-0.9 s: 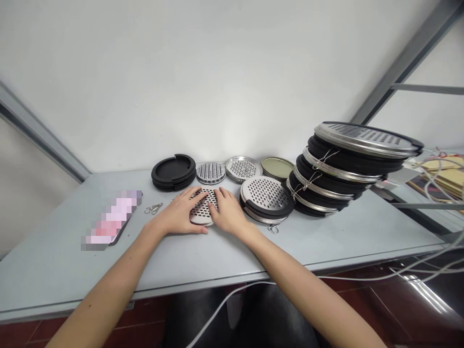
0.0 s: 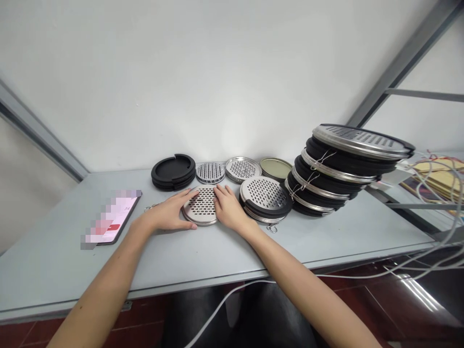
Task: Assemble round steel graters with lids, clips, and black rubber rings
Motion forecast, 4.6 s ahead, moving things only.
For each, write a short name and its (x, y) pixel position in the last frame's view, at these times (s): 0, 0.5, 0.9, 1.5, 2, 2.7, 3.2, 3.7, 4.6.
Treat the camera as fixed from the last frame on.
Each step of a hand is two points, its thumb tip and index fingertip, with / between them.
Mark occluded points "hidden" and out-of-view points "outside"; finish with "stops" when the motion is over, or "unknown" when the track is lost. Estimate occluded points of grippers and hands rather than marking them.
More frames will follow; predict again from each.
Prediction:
round perforated steel grater tin: (202, 205) (204, 203) (205, 199) (202, 193) (199, 193) (203, 189) (194, 173) (194, 179) (202, 183)
left hand: (195, 227)/(198, 190) (199, 223)/(205, 198) (202, 216)/(204, 200) (197, 202)/(196, 193) (195, 199)/(195, 189) (194, 195)/(196, 189) unknown
right hand: (215, 197)/(211, 188) (215, 198)/(213, 188) (211, 193)/(210, 191) (212, 189)/(208, 192) (211, 198)/(202, 190) (216, 192)/(213, 176) (207, 194)/(212, 176) (218, 189)/(213, 179) (216, 190)/(221, 167)

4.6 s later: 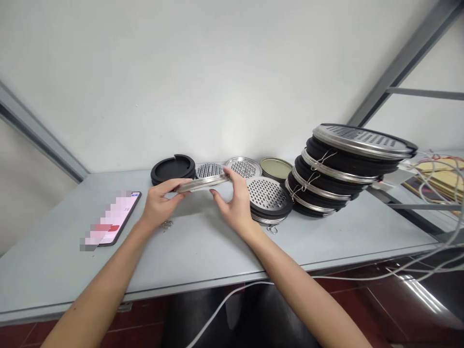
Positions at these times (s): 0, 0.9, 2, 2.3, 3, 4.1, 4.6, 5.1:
round perforated steel grater tin: (201, 184) (197, 184) (193, 181) (195, 182) (200, 190) (204, 196) (203, 197) (199, 196)
left hand: (189, 191)/(190, 182) (192, 193)/(183, 169) (177, 179)/(177, 178) (181, 181)/(180, 171) (188, 194)/(195, 189) (200, 206)/(205, 193) (200, 206)/(204, 194) (196, 203)/(199, 189)
right hand: (215, 190)/(221, 168) (216, 193)/(209, 183) (210, 190)/(211, 184) (212, 192)/(211, 184) (216, 196)/(207, 186) (215, 199)/(203, 191) (214, 202)/(203, 192) (203, 203)/(202, 189)

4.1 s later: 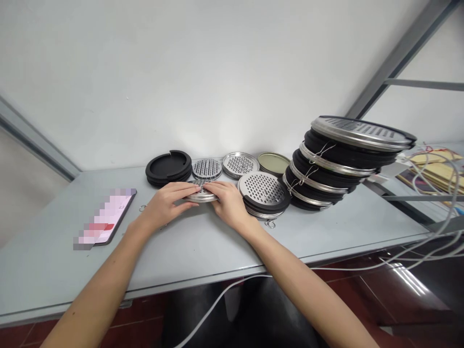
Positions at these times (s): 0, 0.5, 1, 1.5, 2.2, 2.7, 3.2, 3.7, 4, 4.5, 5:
right hand: (212, 196)/(200, 187) (211, 198)/(200, 188) (199, 200)/(198, 185) (199, 199)/(196, 188) (200, 201)/(197, 189) (200, 201)/(196, 191) (201, 199)/(197, 189) (203, 198)/(201, 184) (199, 200)/(199, 188) (203, 202)/(200, 187) (201, 207)/(196, 192)

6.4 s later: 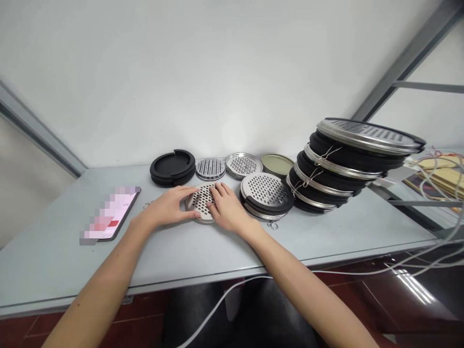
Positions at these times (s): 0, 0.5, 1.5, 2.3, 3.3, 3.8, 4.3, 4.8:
black rubber ring cover: (173, 164) (173, 164) (173, 164) (170, 165) (179, 163) (185, 162) (191, 173) (189, 185)
left hand: (200, 215)/(202, 189) (201, 216)/(201, 191) (190, 187)/(191, 177) (175, 181)/(175, 173) (182, 179)/(184, 172) (160, 171)/(166, 162) (160, 176)/(171, 171) (179, 192)/(186, 177)
right hand: (209, 202)/(209, 189) (209, 202)/(209, 190) (214, 198)/(210, 190) (214, 198)/(211, 190) (213, 199)/(212, 186) (215, 186)/(229, 161) (219, 183)/(216, 187) (214, 191)/(208, 190)

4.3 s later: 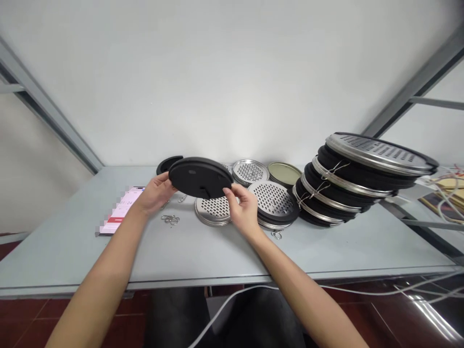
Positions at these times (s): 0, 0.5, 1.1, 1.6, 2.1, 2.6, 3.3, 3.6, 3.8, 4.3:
round perforated steel grater tin: (215, 208) (215, 208) (213, 205) (213, 205) (217, 188) (217, 187) (214, 196) stops
black rubber ring cover: (201, 178) (198, 190) (183, 166) (180, 166) (177, 175) (199, 203) (196, 207) stops
left hand: (172, 179)/(182, 175) (189, 196)/(195, 181) (167, 174)/(169, 168) (155, 170)/(163, 166) (144, 177)/(155, 170) (183, 219)/(191, 209) (189, 190)/(188, 192) (195, 194)/(196, 189) (200, 201)/(201, 195) (201, 204)/(201, 198)
right hand: (227, 189)/(223, 193) (221, 197)/(215, 195) (204, 223)/(214, 189) (204, 225)/(212, 202) (219, 194)/(220, 187) (223, 193)/(219, 184) (208, 212)/(206, 203) (210, 218)/(206, 209) (215, 221)/(204, 211) (220, 204)/(214, 190)

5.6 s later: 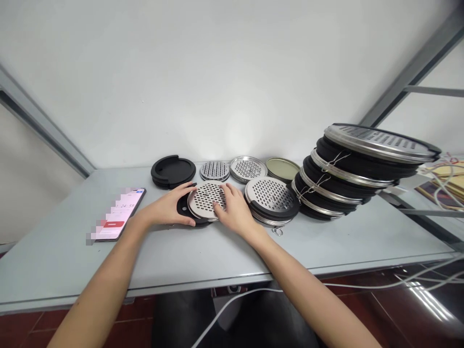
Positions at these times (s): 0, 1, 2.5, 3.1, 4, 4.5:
round perforated steel grater tin: (209, 200) (207, 201) (203, 203) (200, 201) stops
left hand: (196, 226)/(199, 189) (198, 227)/(198, 189) (196, 228)/(199, 188) (190, 225)/(193, 184) (185, 221)/(189, 185) (186, 221)/(189, 183)
right hand: (216, 201)/(220, 185) (212, 203)/(216, 187) (215, 202)/(217, 184) (216, 200)/(217, 187) (209, 220)/(210, 191) (207, 221)/(211, 188)

